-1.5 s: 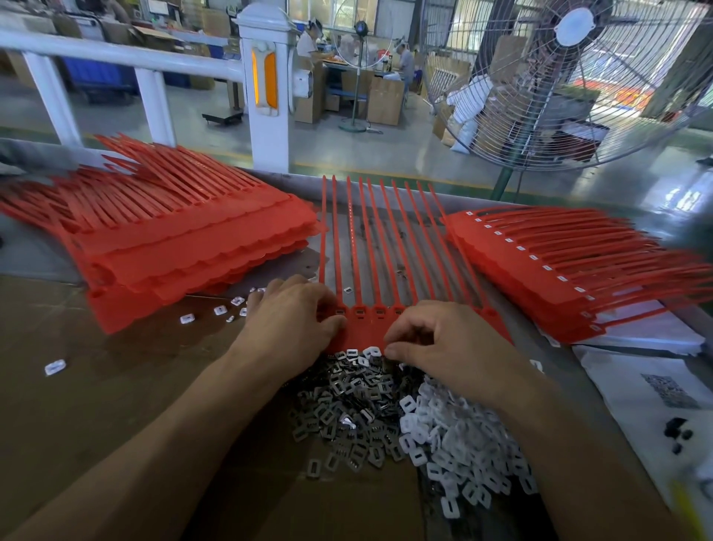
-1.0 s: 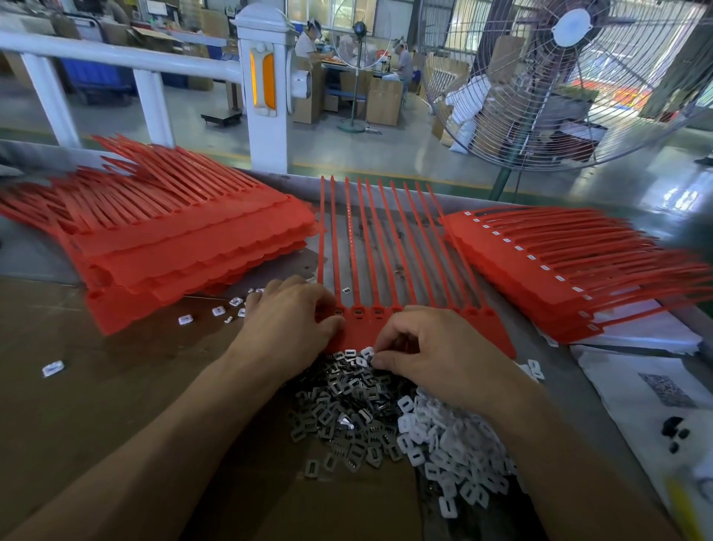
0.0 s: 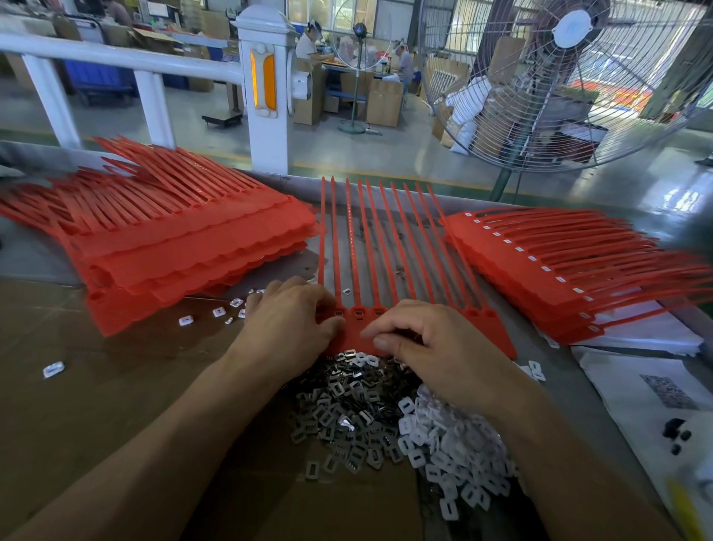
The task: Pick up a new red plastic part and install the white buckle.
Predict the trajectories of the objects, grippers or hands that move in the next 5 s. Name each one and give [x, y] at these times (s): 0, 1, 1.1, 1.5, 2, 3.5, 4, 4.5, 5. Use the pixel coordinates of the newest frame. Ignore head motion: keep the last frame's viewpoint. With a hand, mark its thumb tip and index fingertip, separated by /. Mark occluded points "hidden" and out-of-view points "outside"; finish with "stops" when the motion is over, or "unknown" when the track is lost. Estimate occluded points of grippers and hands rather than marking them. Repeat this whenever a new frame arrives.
small metal clip: hidden [400, 304] [415, 301] [479, 308] [472, 310] stops
right hand: [375, 336]/[360, 335] [405, 305]/[399, 302] [419, 297]/[411, 294] [480, 302]/[478, 300] [471, 305]/[468, 305] [488, 303]/[470, 304] [379, 356]/[385, 356] [363, 373]/[372, 367] [375, 350]/[369, 349]

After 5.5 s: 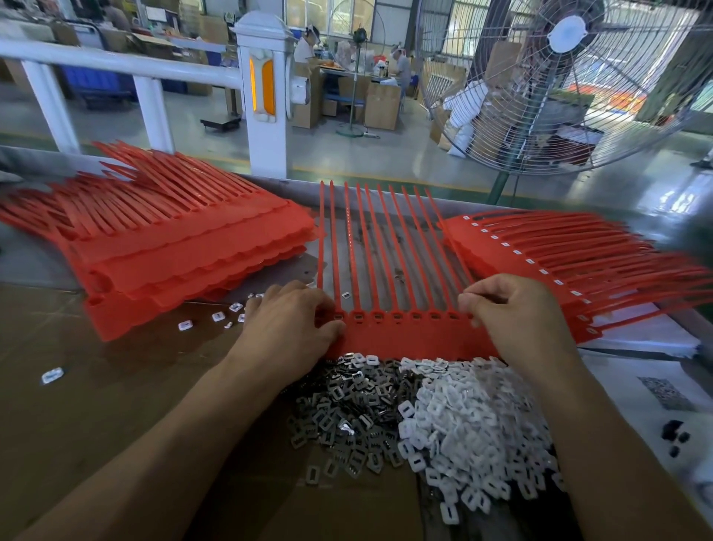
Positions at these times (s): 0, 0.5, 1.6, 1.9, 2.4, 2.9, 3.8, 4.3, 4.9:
small metal clip: [437, 328] [488, 308] [485, 315] hidden hidden hidden hidden hidden hidden
white plastic buckle: hidden hidden hidden hidden hidden hidden [421, 354] [395, 320] [391, 319]
left hand: [345, 313]/[337, 297] [341, 313]/[335, 296] [341, 313]/[334, 296] [341, 313]/[335, 295] [343, 313]/[334, 297] [343, 313]/[334, 297] [372, 343]/[338, 281] [392, 326]/[394, 307] [396, 329]/[395, 311]
right hand: [459, 297]/[462, 302] [491, 300]/[486, 310] [483, 310]/[483, 319] [488, 310]/[485, 317] [435, 322]/[441, 329] [416, 364]/[420, 360] [417, 346]/[418, 354] [399, 319]/[394, 319] [393, 313]/[392, 327]

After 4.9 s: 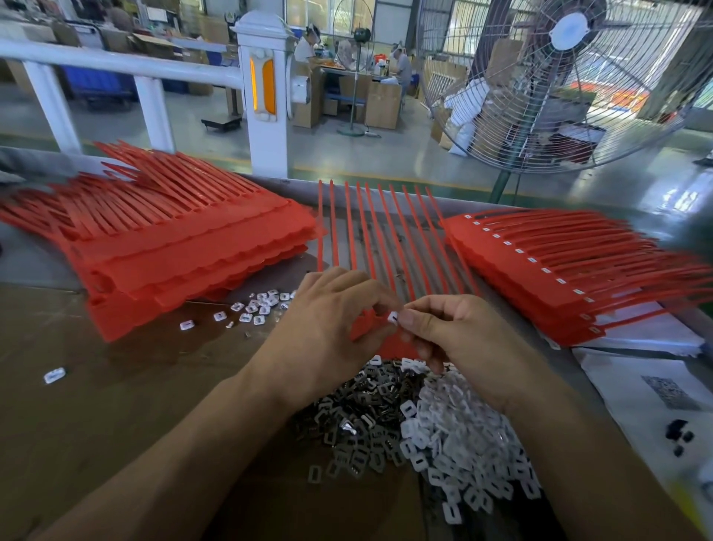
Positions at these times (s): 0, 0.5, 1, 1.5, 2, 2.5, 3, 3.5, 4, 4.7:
white plastic buckle: [393, 318] [321, 295] [320, 311] [318, 311] hidden hidden hidden hidden hidden hidden
white plastic buckle: hidden hidden hidden hidden hidden hidden hidden [414, 324] [391, 326] [339, 306]
left hand: [398, 328]/[397, 310] [330, 292]/[327, 290] [323, 305]/[319, 306] [308, 290]/[313, 300] [319, 297]/[315, 307] [321, 301]/[313, 316] [324, 297]/[317, 306] [355, 299]/[356, 297] [392, 331]/[395, 319] [343, 305]/[339, 301]
right hand: [395, 312]/[394, 326] [409, 305]/[405, 318] [402, 317]/[404, 329] [402, 318]/[404, 330] [401, 317]/[403, 330] [416, 324]/[416, 329] [423, 355]/[426, 355] [414, 316]/[403, 312] [395, 323]/[393, 286] [404, 314]/[400, 315]

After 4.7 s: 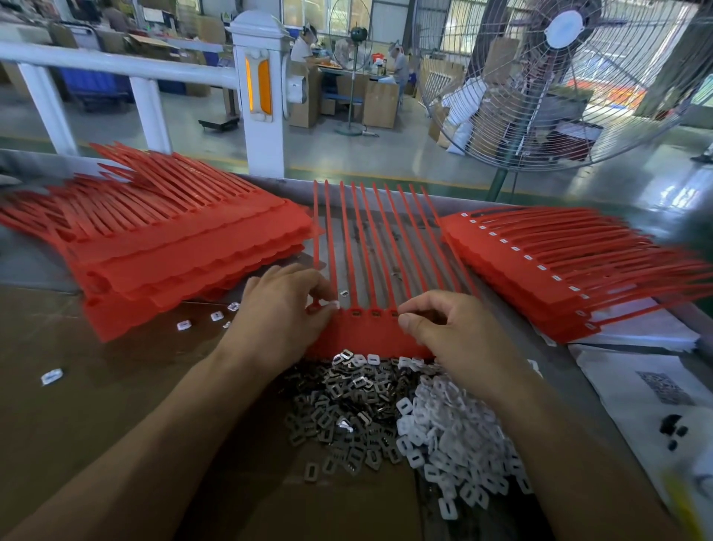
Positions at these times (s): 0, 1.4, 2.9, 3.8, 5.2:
white plastic buckle: hidden hidden [372, 361] [381, 305] [355, 312]
left hand: [339, 303]/[335, 300] [343, 321]/[345, 321] [341, 301]/[343, 297] [383, 310]/[379, 309] [361, 306]/[358, 300]
right hand: [400, 313]/[397, 313] [374, 343]/[371, 340] [371, 363]/[374, 358] [386, 302]/[381, 298] [403, 295]/[396, 308]

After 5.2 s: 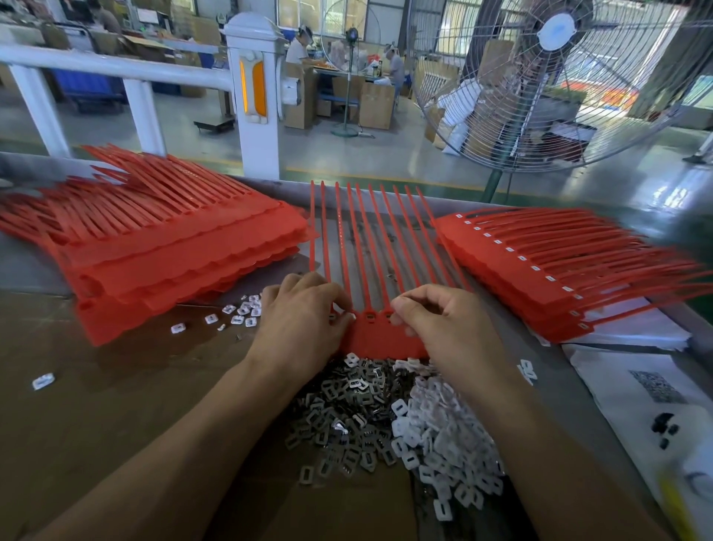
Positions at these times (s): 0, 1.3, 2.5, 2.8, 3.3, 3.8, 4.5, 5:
white plastic buckle: hidden hidden hidden [372, 317] [381, 294] [370, 313] [371, 315] hidden
left hand: [356, 307]/[353, 301] [337, 314]/[359, 306] [340, 315]/[349, 307] [341, 314]/[349, 307] [343, 313]/[349, 307] [345, 315]/[351, 305] stops
right hand: [397, 296]/[390, 310] [395, 360]/[399, 359] [354, 356]/[360, 354] [376, 319]/[369, 316] [383, 293]/[380, 301] [373, 303]/[366, 306] [385, 307]/[366, 301] [379, 318]/[363, 312]

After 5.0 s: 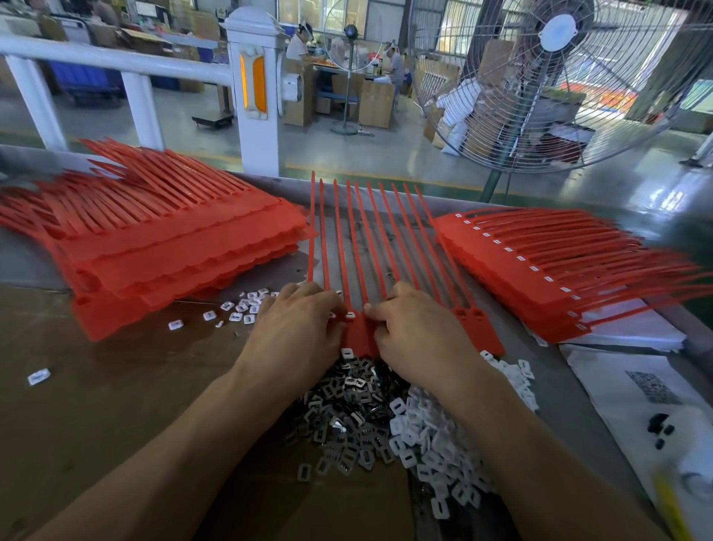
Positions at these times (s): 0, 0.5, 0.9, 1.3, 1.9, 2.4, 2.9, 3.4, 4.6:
white plastic buckle: [348, 354] [348, 354] [343, 350] [401, 301] [387, 312] stops
left hand: [342, 317]/[349, 304] [326, 310]/[347, 305] [329, 311]/[347, 306] [333, 311]/[348, 305] [338, 314]/[348, 308] [339, 314]/[349, 306] [340, 313]/[349, 304] [342, 314]/[349, 303] [346, 316]/[349, 305]
right hand: [378, 317]/[362, 310] [352, 340]/[343, 335] [344, 346]/[332, 346] [404, 300]/[395, 294] [389, 305]/[379, 300] [404, 305]/[390, 300] [399, 315]/[381, 310] [416, 322]/[383, 302] [408, 314]/[414, 316]

